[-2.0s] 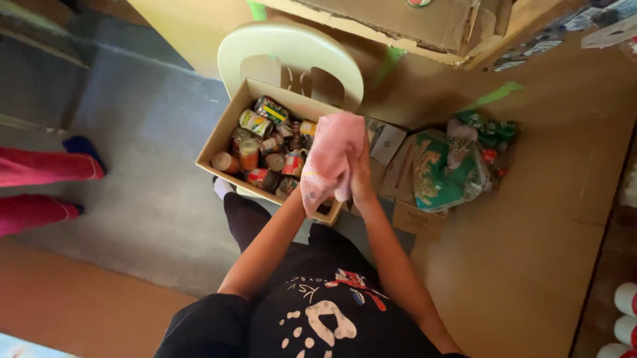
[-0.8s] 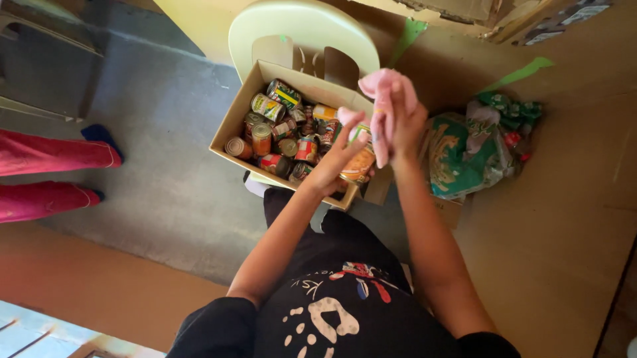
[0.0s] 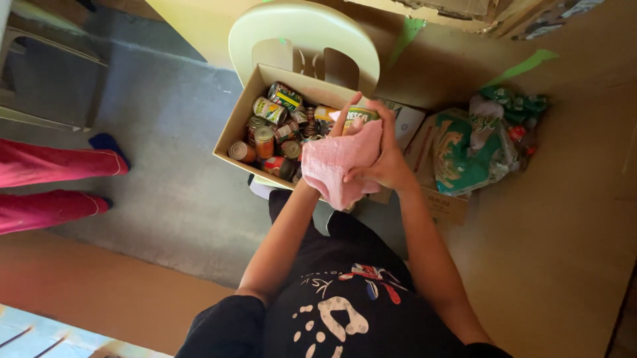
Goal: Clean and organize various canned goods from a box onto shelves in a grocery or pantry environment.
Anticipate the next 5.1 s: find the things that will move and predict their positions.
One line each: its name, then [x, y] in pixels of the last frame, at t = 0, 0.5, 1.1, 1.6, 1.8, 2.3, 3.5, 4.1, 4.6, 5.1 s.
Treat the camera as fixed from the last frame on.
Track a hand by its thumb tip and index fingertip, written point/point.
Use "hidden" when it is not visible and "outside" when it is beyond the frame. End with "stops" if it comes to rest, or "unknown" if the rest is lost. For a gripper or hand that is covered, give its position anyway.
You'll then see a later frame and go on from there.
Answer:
pink cloth: [341, 164] [364, 140] [349, 133] [405, 146] [385, 164] [425, 128] [350, 152] stops
green Fresca tuna can: [358, 121] hidden hidden [344, 117] [368, 126] [368, 132] [346, 115] [376, 99] [412, 5] outside
left hand: [359, 123]/[360, 97] [359, 131]/[358, 97] [332, 110]/[361, 108] [339, 102]/[348, 95] [386, 136]/[367, 101] [378, 143]/[367, 107] [337, 109]/[344, 83] [369, 102]/[371, 70] [403, 31]/outside outside
right hand: [347, 183]/[375, 101] [358, 149]/[370, 116] [330, 158]/[345, 102] [396, 148]/[392, 132] [395, 147]/[377, 142] [401, 138]/[412, 115] [352, 140]/[356, 113] [394, 103]/[375, 90] [397, 37]/[419, 1] outside

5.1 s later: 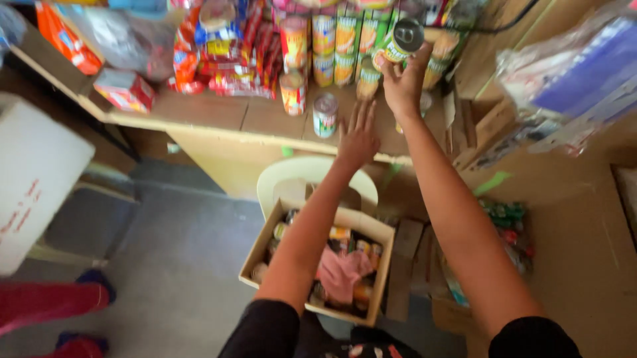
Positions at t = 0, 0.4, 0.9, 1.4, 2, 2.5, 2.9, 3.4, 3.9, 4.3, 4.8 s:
pink cloth: [343, 271] [343, 271] [343, 271] [343, 271] [333, 285] [343, 295] [367, 282] [352, 270] [339, 255] [345, 255] [289, 263]
green Fresca tuna can: [399, 45] [374, 38] [371, 45] hidden hidden hidden hidden hidden hidden hidden hidden
left hand: [376, 138]/[370, 101] [379, 132]/[370, 105] [376, 141]/[368, 111] [351, 269]/[351, 248] [330, 314]/[321, 291] [328, 273]/[338, 267] [357, 276]/[364, 268] [324, 275]/[317, 267] [340, 302]/[344, 289] [323, 278]/[328, 266] [317, 282]/[320, 249]
right hand: [378, 59]/[408, 39] [364, 50]/[382, 29] [355, 75]/[392, 41] [358, 266]/[351, 251] [340, 312]/[337, 299] [372, 291]/[373, 280] [391, 288]/[378, 272] [369, 273]/[370, 262] [355, 281]/[364, 261] [360, 281]/[370, 259] [343, 267]/[343, 246]

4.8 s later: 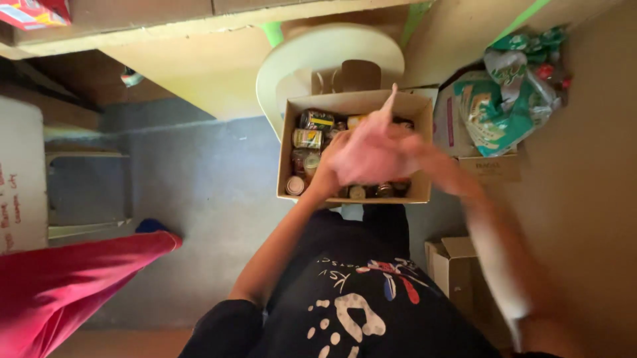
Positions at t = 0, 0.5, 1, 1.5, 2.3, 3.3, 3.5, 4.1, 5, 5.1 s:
pink cloth: [370, 151] [354, 151] [411, 146] [383, 150] [385, 130] [372, 147] [356, 152] [353, 141] [369, 126] [373, 125]
red Young's Town sardine can: [359, 150] [355, 146] [349, 140] [360, 156] [371, 174] hidden hidden hidden [350, 155] [353, 153]
left hand: [366, 168]/[361, 132] [353, 153]/[350, 124] [340, 124]/[349, 107] [378, 143]/[371, 125] [364, 139]/[377, 138] [364, 132]/[374, 135] [344, 132]/[365, 129] [341, 128]/[361, 124] [350, 118]/[363, 114] [352, 117]/[369, 117]
right hand: [399, 143]/[391, 120] [368, 140]/[362, 131] [435, 131]/[410, 116] [394, 141]/[391, 124] [390, 142]/[389, 128] [360, 169]/[379, 119] [359, 178]/[360, 150] [351, 171]/[369, 120] [355, 170]/[363, 129] [356, 167]/[367, 120]

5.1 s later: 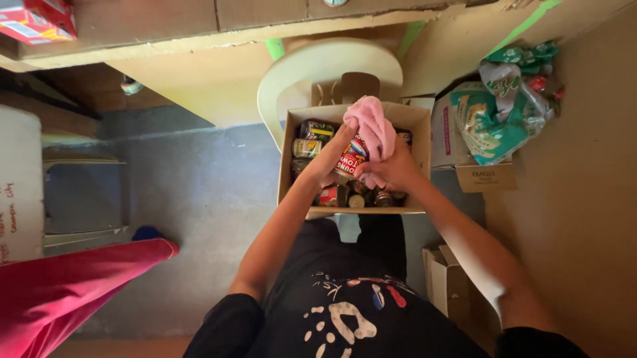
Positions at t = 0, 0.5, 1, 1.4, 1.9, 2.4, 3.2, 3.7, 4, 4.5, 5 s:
pink cloth: [372, 127] [406, 112] [411, 117] [429, 124] [423, 148] [458, 92] [399, 132] [411, 134] [400, 143] stops
red Young's Town sardine can: [352, 157] [383, 146] [405, 139] [402, 122] [427, 123] [414, 137] [389, 129] [375, 124] [409, 116] [398, 69] outside
left hand: [352, 122]/[368, 122] [376, 116]/[385, 116] [381, 107]/[408, 101] [375, 105]/[405, 101] [438, 131]/[409, 101] [392, 118]/[408, 110] [371, 119]/[387, 111] [356, 112]/[371, 110] [373, 102]/[387, 97] [372, 83]/[382, 71] [362, 26]/[381, 24]
right hand: [356, 171]/[367, 124] [397, 136]/[398, 119] [426, 155]/[425, 107] [430, 134]/[429, 118] [433, 126]/[420, 108] [479, 91]/[440, 91] [409, 148]/[399, 126] [415, 135]/[415, 97] [413, 128]/[400, 98] [429, 52]/[408, 37] [409, 10]/outside

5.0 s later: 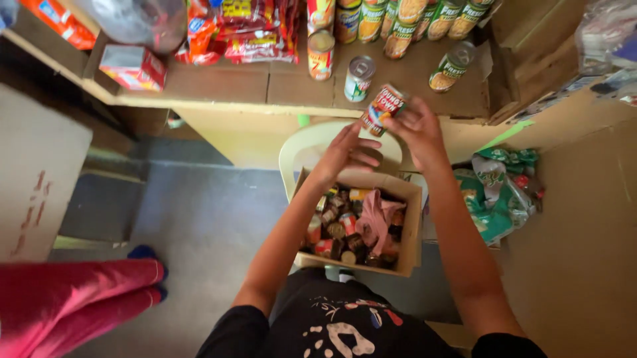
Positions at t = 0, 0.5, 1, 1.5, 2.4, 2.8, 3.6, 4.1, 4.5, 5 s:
pink cloth: [375, 221] [375, 221] [375, 221] [372, 208] [384, 212] [380, 215] [420, 194] [360, 211] [423, 205] [360, 215]
red Young's Town sardine can: [383, 109] [378, 72] [371, 76] stops
red Young's Town sardine can: [333, 208] [333, 208] [333, 208] [333, 208] hidden hidden [354, 209] stops
left hand: [350, 128]/[367, 128] [349, 117]/[351, 101] [360, 194]/[373, 175] [353, 242]/[357, 218] [332, 221]/[332, 202] [334, 216]/[332, 196] [346, 197]/[357, 191] [350, 201]/[365, 194] [340, 191]/[360, 190] [337, 192]/[365, 184]
right hand: [386, 124]/[396, 98] [373, 91]/[393, 63] [392, 162]/[388, 149] [367, 236]/[363, 223] [381, 223]/[376, 212] [373, 233]/[366, 221] [443, 205]/[437, 183] [371, 229]/[364, 214] [433, 202]/[422, 174] [358, 233]/[361, 199]

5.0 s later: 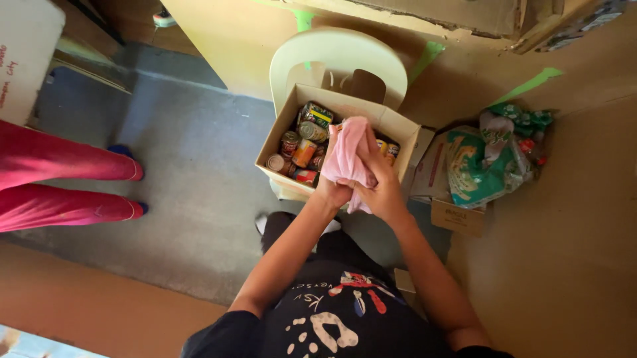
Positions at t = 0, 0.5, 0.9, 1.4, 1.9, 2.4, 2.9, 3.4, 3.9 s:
pink cloth: [350, 157] [387, 161] [390, 144] [412, 131] [390, 164] [405, 168] [421, 155] [435, 140] [427, 159]
red Young's Town sardine can: [345, 150] [348, 147] [356, 156] [374, 160] [394, 148] [375, 160] [407, 146] [421, 171] [398, 142]
left hand: [330, 130]/[363, 126] [325, 129]/[360, 130] [347, 131]/[366, 134] [382, 148]/[380, 125] [396, 140]/[394, 108] [375, 156]/[378, 131] [391, 130]/[408, 129] [424, 207]/[417, 149] [408, 146]/[379, 103]
right hand: [345, 179]/[355, 140] [388, 170]/[390, 157] [411, 149]/[401, 127] [413, 107]/[411, 102] [410, 159]/[382, 130] [422, 145]/[414, 132] [444, 131]/[412, 122] [452, 132]/[424, 128] [429, 142]/[444, 129]

